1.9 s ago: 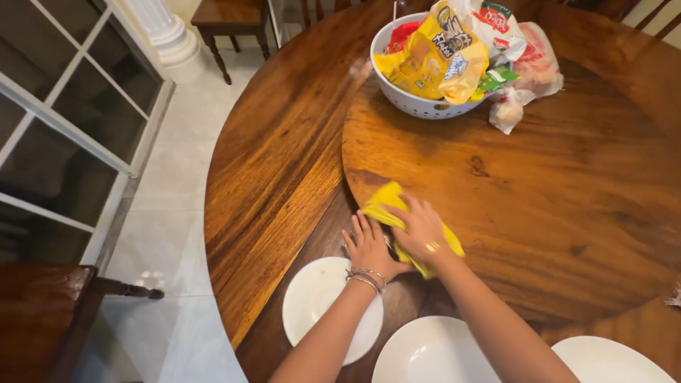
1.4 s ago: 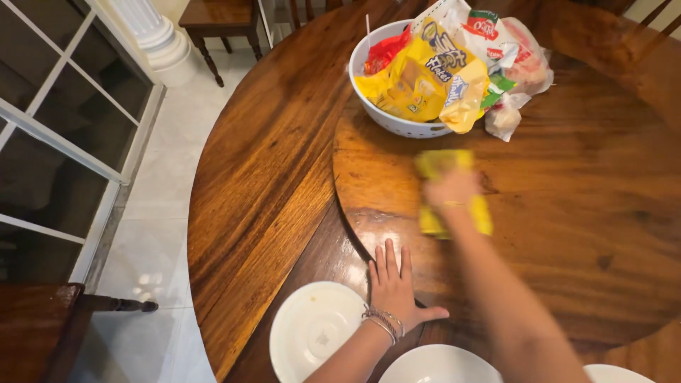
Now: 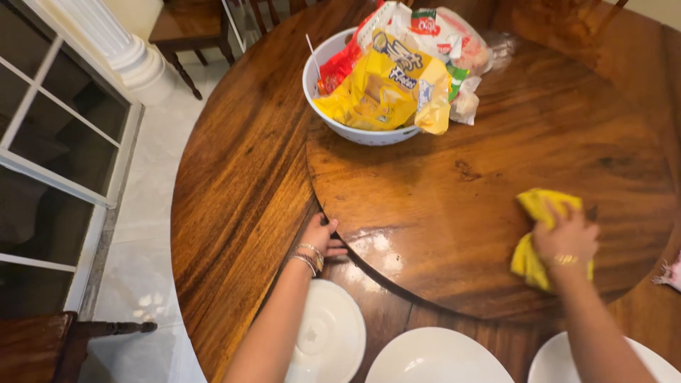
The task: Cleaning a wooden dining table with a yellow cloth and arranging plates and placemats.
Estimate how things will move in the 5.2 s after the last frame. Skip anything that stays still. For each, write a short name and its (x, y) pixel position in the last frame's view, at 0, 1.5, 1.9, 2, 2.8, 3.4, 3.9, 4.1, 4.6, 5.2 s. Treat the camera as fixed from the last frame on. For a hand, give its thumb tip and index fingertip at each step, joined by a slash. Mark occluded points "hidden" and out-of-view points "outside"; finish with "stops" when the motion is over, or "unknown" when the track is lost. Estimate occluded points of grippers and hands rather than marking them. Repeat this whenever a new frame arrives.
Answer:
yellow cleaning cloth: (548, 238) (473, 271) (475, 273) (478, 272) (492, 271) (442, 187) (529, 266) (502, 200) (463, 288) (370, 224)
plastic basket of snack packets: (378, 83) (376, 101) (287, 129) (242, 141) (218, 172) stops
round wooden lazy Susan: (473, 172) (486, 178) (486, 178) (486, 178) (486, 178) (494, 174) (491, 173) (482, 167) (493, 168) (497, 161)
left hand: (335, 218)/(328, 213) (340, 141)/(347, 140) (257, 173)/(267, 167) (229, 195)/(239, 189) (276, 230)/(279, 222) (354, 234)/(313, 206) (334, 220)/(316, 204) (334, 222)/(315, 205) (323, 209)/(300, 192) (362, 251)/(323, 216)
right hand: (537, 223)/(541, 198) (452, 260)/(445, 229) (453, 261)/(446, 231) (457, 261)/(449, 231) (471, 259)/(464, 229) (422, 174)/(432, 150) (505, 247)/(497, 222) (487, 179)/(499, 163) (444, 281)/(426, 254) (353, 221)/(336, 201)

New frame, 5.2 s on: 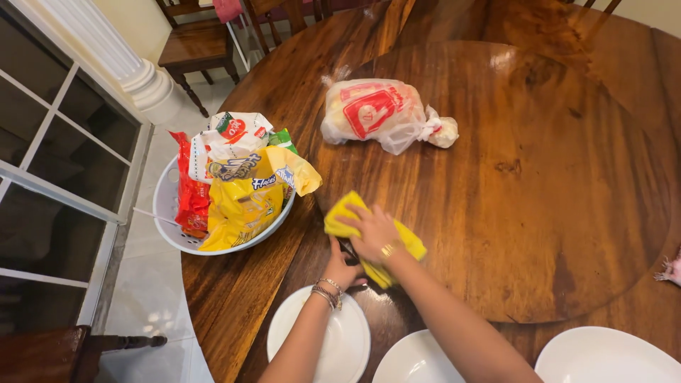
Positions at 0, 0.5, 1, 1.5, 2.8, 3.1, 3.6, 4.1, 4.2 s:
yellow cleaning cloth: (372, 238) (534, 248) (398, 286) (506, 235) (583, 290) (559, 273) (414, 274) (423, 200) (376, 224)
round wooden lazy Susan: (495, 172) (506, 179) (504, 172) (507, 169) (507, 168) (500, 167) (492, 169) (478, 163) (476, 166)
left hand: (366, 265)/(328, 231) (349, 245)/(311, 230) (327, 216)/(322, 216) (355, 235)/(337, 235) (384, 241)/(389, 229) (364, 242)/(343, 209) (367, 253)/(333, 222) (375, 260)/(324, 231) (373, 264)/(324, 234)
right hand: (356, 236)/(339, 217) (517, 231)/(515, 209) (376, 293)/(355, 270) (492, 216)/(497, 200) (598, 266)/(600, 253) (592, 260)/(580, 248) (417, 256)/(416, 233) (401, 186)/(405, 164) (359, 219)/(350, 199)

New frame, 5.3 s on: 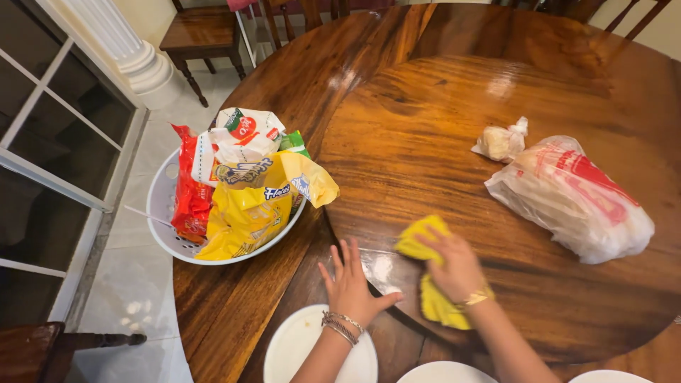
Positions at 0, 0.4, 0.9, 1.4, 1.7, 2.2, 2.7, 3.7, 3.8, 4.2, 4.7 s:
yellow cleaning cloth: (438, 271) (416, 186) (412, 259) outside outside outside outside outside outside (629, 190) (635, 313)
round wooden lazy Susan: (505, 183) (505, 183) (485, 176) (479, 184) (467, 184) (471, 177) (470, 165) stops
left hand: (401, 296)/(347, 236) (410, 309)/(396, 265) (410, 316)/(400, 285) (424, 309)/(410, 270) (440, 301)/(413, 266) (663, 341)/(636, 312) (636, 335)/(622, 305) outside outside outside outside
right hand: (431, 261)/(419, 236) (398, 167)/(404, 148) (403, 240)/(391, 226) outside outside outside outside outside outside (676, 206)/(656, 185) outside

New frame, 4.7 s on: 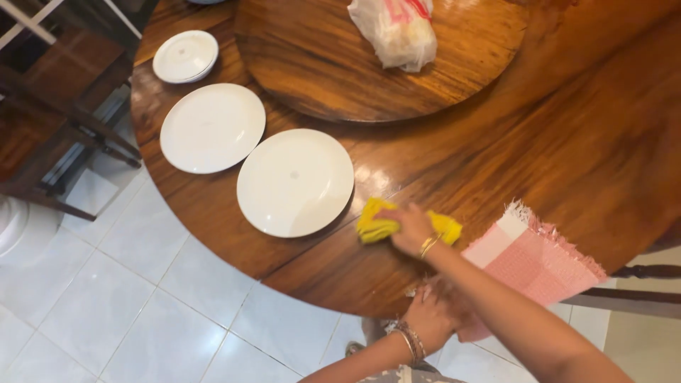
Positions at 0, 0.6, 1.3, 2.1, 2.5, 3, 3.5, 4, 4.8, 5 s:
yellow cleaning cloth: (404, 223) (353, 273) (585, 182) (557, 200) stops
large plastic bag with red print: (396, 30) (396, 30) (396, 30) (396, 30) (396, 30) (396, 30) (396, 30) (396, 30) (373, 26) (402, 43)
pink fringed placemat: (521, 266) (505, 271) (467, 267) (430, 250) (440, 197) (380, 99) (347, 43) (312, 83) (328, 105) (326, 98)
left hand: (456, 324)/(471, 316) (438, 322)/(438, 304) (389, 276)/(402, 265) (385, 198)/(378, 193) (362, 150)/(358, 148) (255, 102)/(253, 94) (240, 60)/(243, 55) (204, 36)/(202, 33) (298, 91)/(296, 65) (304, 81)/(300, 55)
right hand: (397, 233)/(376, 218) (345, 276)/(330, 278) (557, 184)/(557, 153) (460, 203)/(469, 197) (477, 140)/(473, 132) (365, 9)/outside outside (323, 91)/(315, 88) (371, 33)/(396, 35) (418, 35)/(433, 33)

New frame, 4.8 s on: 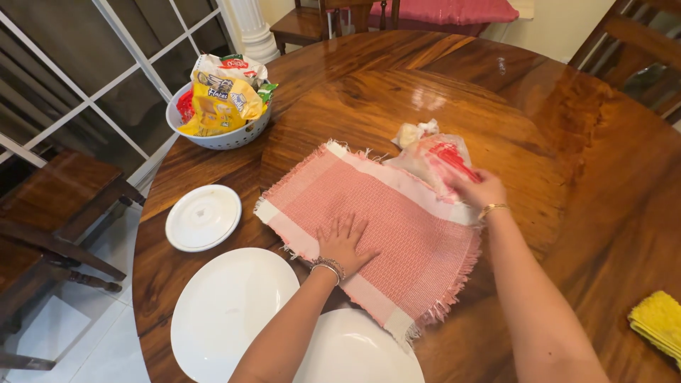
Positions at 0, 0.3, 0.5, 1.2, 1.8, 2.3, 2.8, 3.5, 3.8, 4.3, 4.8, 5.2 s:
plastic basket of snack packets: (221, 104) (221, 104) (221, 104) (221, 104) (221, 104) (221, 104) (221, 104) (221, 104) (221, 104) (221, 104) (221, 104) (238, 117)
large plastic bag with red print: (442, 168) (469, 179) (498, 177) (486, 175) (493, 180) stops
pink fringed placemat: (372, 232) (369, 221) (369, 205) (367, 205) (356, 206) (355, 205) (368, 197) (357, 199) (367, 196) (370, 190) (377, 206) (377, 206)
left hand: (379, 253)/(366, 218) (380, 238)/(366, 205) (381, 218)/(366, 189) (431, 267)/(427, 232) (356, 242)/(336, 213) (305, 229)/(290, 210) (296, 207)/(283, 178) (319, 180)/(314, 155) (340, 168)/(333, 146) (334, 160)/(322, 135) (174, 135)/(170, 137) (185, 134)/(185, 140)
right hand: (449, 181)/(468, 176) (495, 176)/(507, 172) (530, 168)/(543, 168) (508, 170)/(525, 164) (394, 282)/(398, 248) (394, 284)/(399, 252) (397, 243)/(420, 225) (394, 218)/(415, 201) (400, 197)/(429, 185) (402, 196)/(432, 181) (323, 165)/(334, 158) (250, 140)/(265, 147)

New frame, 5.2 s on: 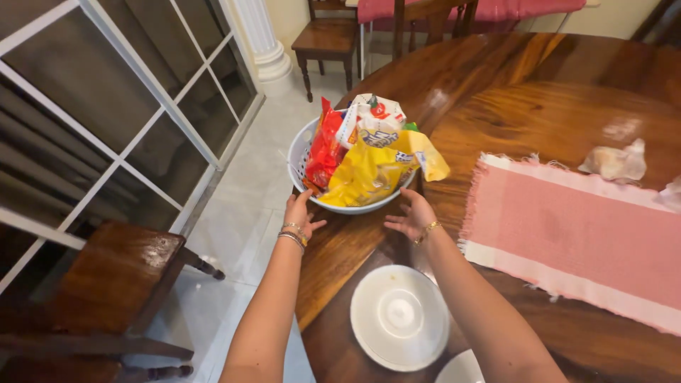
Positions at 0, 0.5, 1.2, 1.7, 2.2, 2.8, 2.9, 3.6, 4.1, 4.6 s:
plastic basket of snack packets: (356, 157) (357, 156) (500, 152) (516, 174) (513, 167) stops
left hand: (310, 190)/(294, 194) (315, 194)/(316, 177) (437, 185)/(434, 169) (456, 205)/(456, 190) (435, 198)/(419, 191) outside/(619, 378) outside/(630, 376) outside outside outside
right hand: (404, 189)/(404, 191) (387, 189)/(386, 185) (543, 209)/(541, 198) (562, 235)/(554, 227) (572, 256)/(563, 252) outside outside outside outside outside

